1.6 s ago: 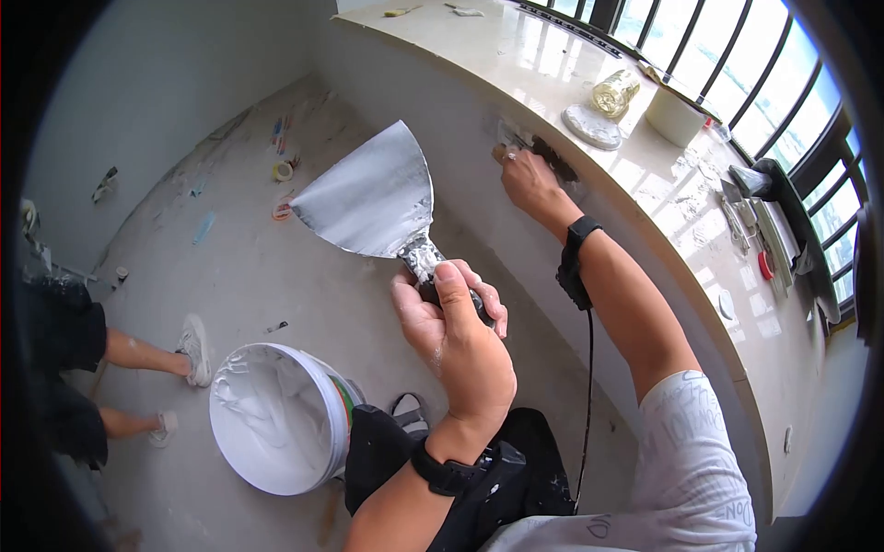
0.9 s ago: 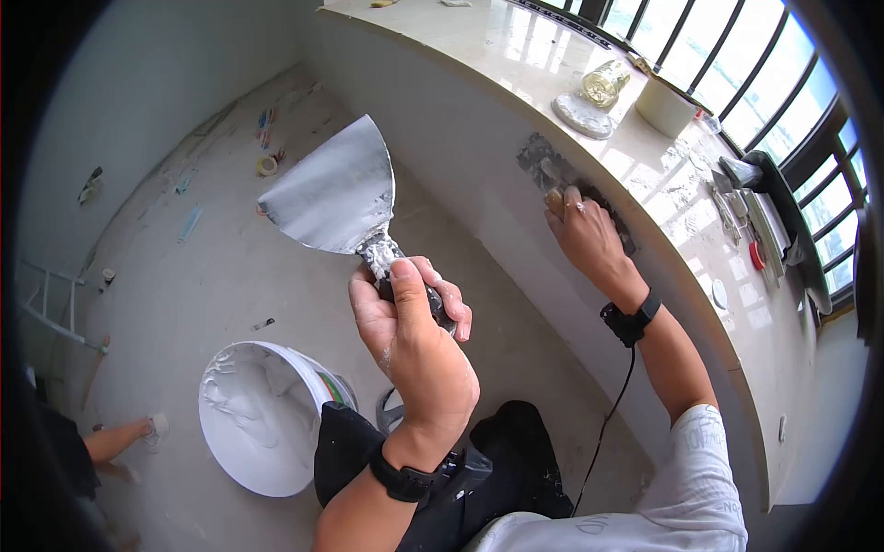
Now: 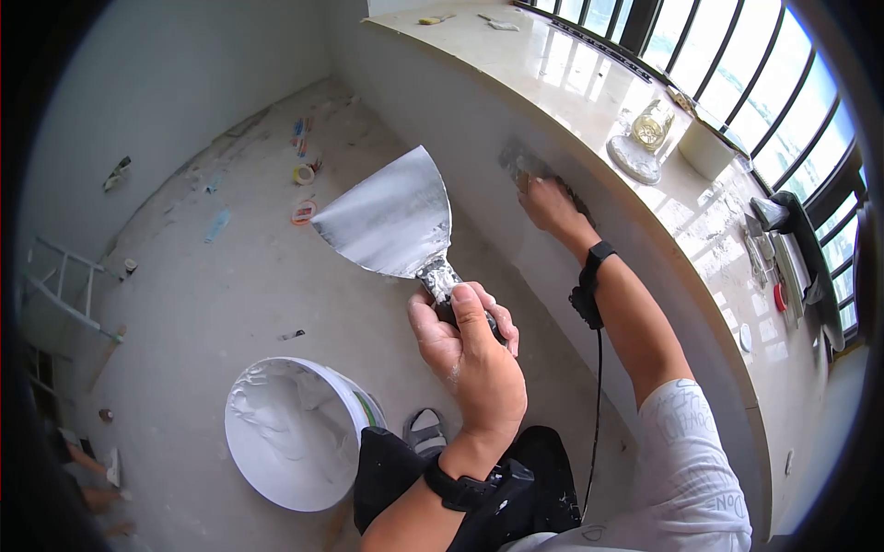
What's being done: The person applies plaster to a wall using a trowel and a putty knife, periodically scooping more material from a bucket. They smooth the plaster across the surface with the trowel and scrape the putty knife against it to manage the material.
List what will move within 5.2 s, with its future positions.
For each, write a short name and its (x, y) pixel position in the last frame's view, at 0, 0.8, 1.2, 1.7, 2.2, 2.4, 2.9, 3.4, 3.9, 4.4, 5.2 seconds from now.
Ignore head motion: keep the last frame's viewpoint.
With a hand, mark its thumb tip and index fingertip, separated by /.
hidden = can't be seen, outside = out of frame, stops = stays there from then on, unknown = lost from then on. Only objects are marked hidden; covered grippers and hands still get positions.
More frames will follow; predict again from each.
wide putty knife with black handle: (407, 237) (459, 254) (531, 251) (468, 264) (435, 253) (442, 251) (503, 254) (545, 264) (565, 277) (537, 287) (493, 297)
rectangular plastering trowel with wooden handle: (543, 179) (594, 278) (653, 315) (667, 292) (616, 219) (569, 233) (695, 336) (721, 380) (734, 423) (725, 445) (633, 341)
left hand: (461, 281)/(465, 291) (505, 292)/(510, 297) (567, 290)/(564, 302) (511, 298)/(512, 307) (476, 294)/(482, 303) (485, 289)/(487, 298) (528, 289)/(528, 298) (564, 297)/(560, 305) (577, 308)/(572, 317) (548, 320)/(543, 323) (517, 311)/(521, 318)
right hand: (530, 191)/(533, 192) (583, 296)/(586, 283) (621, 314)/(628, 303) (647, 313)/(658, 308) (594, 232)/(604, 232) (551, 235)/(558, 233) (677, 363)/(689, 359) (703, 411)/(715, 405) (714, 452)/(726, 439) (702, 472)/(716, 467) (600, 344)/(613, 339)

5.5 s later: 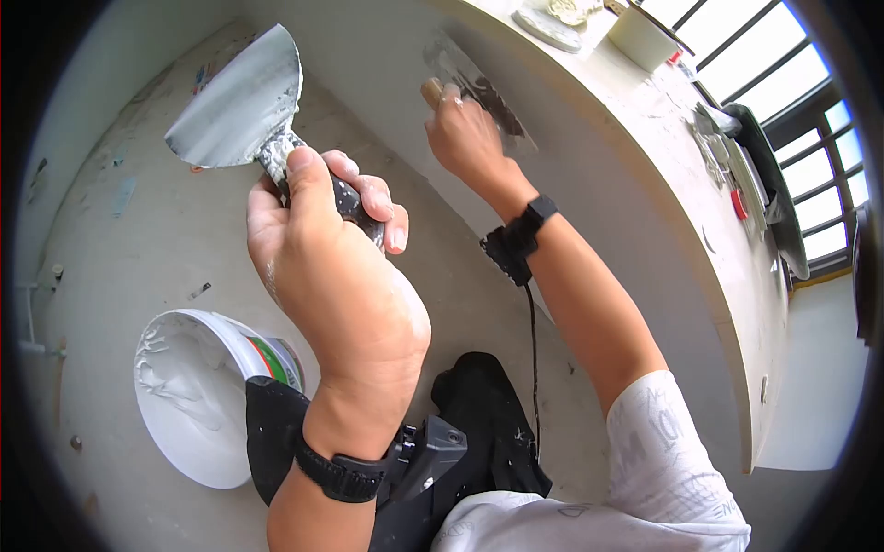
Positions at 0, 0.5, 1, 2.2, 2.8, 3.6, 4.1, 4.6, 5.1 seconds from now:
wide putty knife with black handle: (257, 121) (284, 114) (301, 143) hidden hidden hidden (438, 145) (374, 136) (390, 129)
rectangular plastering trowel with wooden handle: (477, 94) (569, 166) (692, 357) (608, 299) (683, 312) (658, 309) (604, 281) (674, 316) (717, 433)
left hand: (305, 146)/(321, 166) (336, 136)/(342, 147) (365, 162)/(364, 177) (475, 222)/(474, 236) (499, 172)/(499, 185) (528, 197)/(526, 210) (488, 186)/(485, 196) (410, 173)/(408, 187) (423, 179)/(421, 187)
right hand: (441, 113)/(449, 108) (525, 183)/(543, 172) (664, 378)/(681, 357) (598, 336)/(607, 320) (669, 351)/(680, 343) (644, 344)/(655, 343) (576, 302)/(589, 300) (646, 318)/(655, 316) (697, 451)/(701, 453)

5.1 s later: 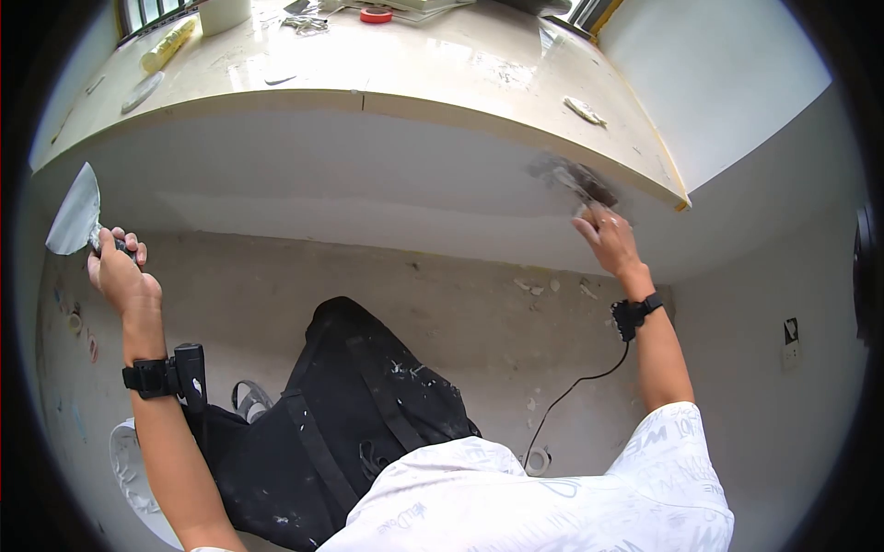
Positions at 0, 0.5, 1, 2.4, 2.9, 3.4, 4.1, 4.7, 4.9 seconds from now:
wide putty knife with black handle: (82, 221) (83, 207) (76, 215) (104, 223) (128, 199) (156, 175) (125, 216) (114, 208) (117, 209)
rectangular plastering trowel with wooden handle: (580, 186) (540, 195) (282, 208) (583, 242) (543, 226) (470, 200) (625, 227) (403, 220) (558, 177)
left hand: (104, 229)/(109, 233) (102, 224)/(109, 229) (93, 229)/(99, 236) (122, 238)/(128, 247) unknown
right hand: (578, 219)/(591, 218) (539, 221)/(546, 212) (295, 225)/(304, 215) (592, 261)/(591, 257) unknown

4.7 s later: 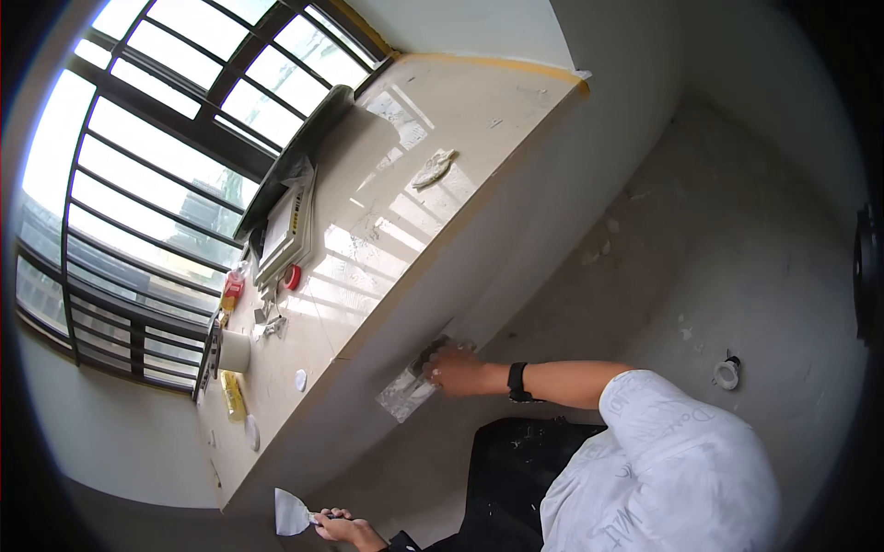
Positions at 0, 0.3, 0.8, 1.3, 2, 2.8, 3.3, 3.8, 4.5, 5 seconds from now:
wide putty knife with black handle: (297, 515) (298, 513) (298, 499) (296, 503) (294, 509) (291, 515) (294, 515) (299, 522) (297, 534) (290, 519)
rectangular plastering trowel with wooden handle: (425, 378) (465, 260) (517, 265) (487, 299) (437, 352) (384, 380) (401, 372) (420, 367) (412, 383) (352, 379)
right hand: (441, 372)/(435, 366) (485, 271)/(489, 266) (525, 270)/(524, 262) unknown

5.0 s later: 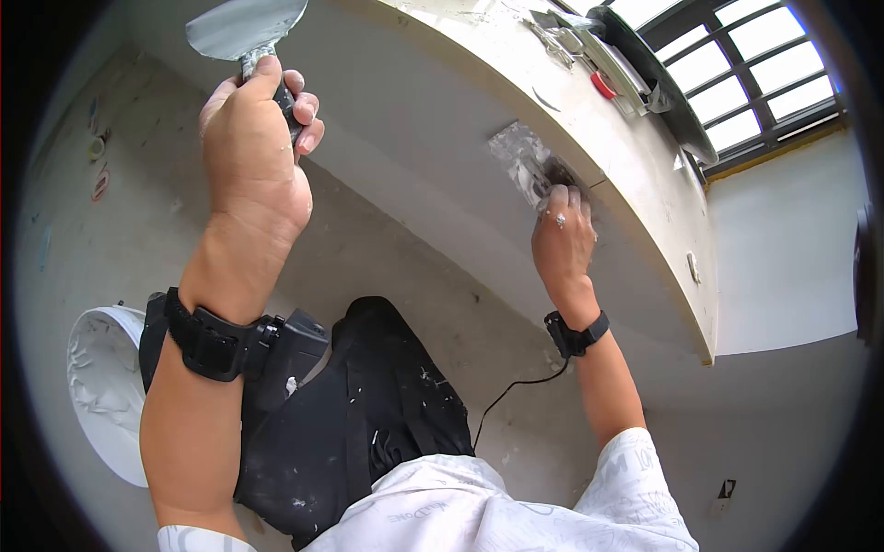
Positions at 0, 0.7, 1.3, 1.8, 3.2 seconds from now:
wide putty knife with black handle: (250, 36) (336, 117) (438, 170) (446, 174) (136, 520)
rectangular plastering trowel with wooden handle: (541, 172) (581, 314) (595, 353) (587, 350) (499, 297)
left hand: (272, 59)/(282, 67) (402, 147)/(387, 146) (483, 169)/(475, 164) (496, 172)/(492, 170) (129, 500)/(138, 492)
right hand: (552, 208)/(555, 203) (574, 343)/(586, 335) (588, 376)/(600, 369) (582, 375)/(592, 369) (514, 305)/(516, 305)

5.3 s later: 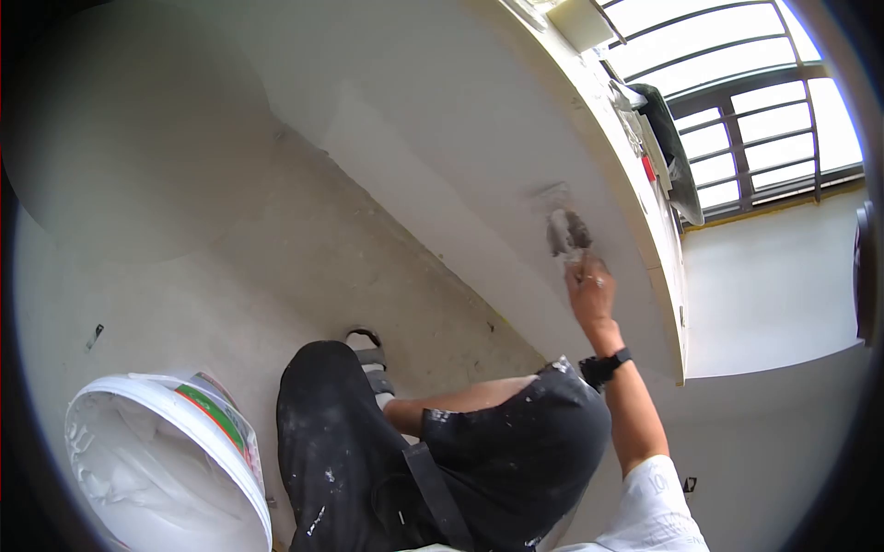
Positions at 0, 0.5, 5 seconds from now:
rectangular plastering trowel with wooden handle: (566, 235) (491, 75) (644, 384)
left hand: outside outside (627, 348)/(586, 291)
right hand: (558, 263)/(563, 250) (509, 111)/(523, 108) (638, 390)/(638, 387)

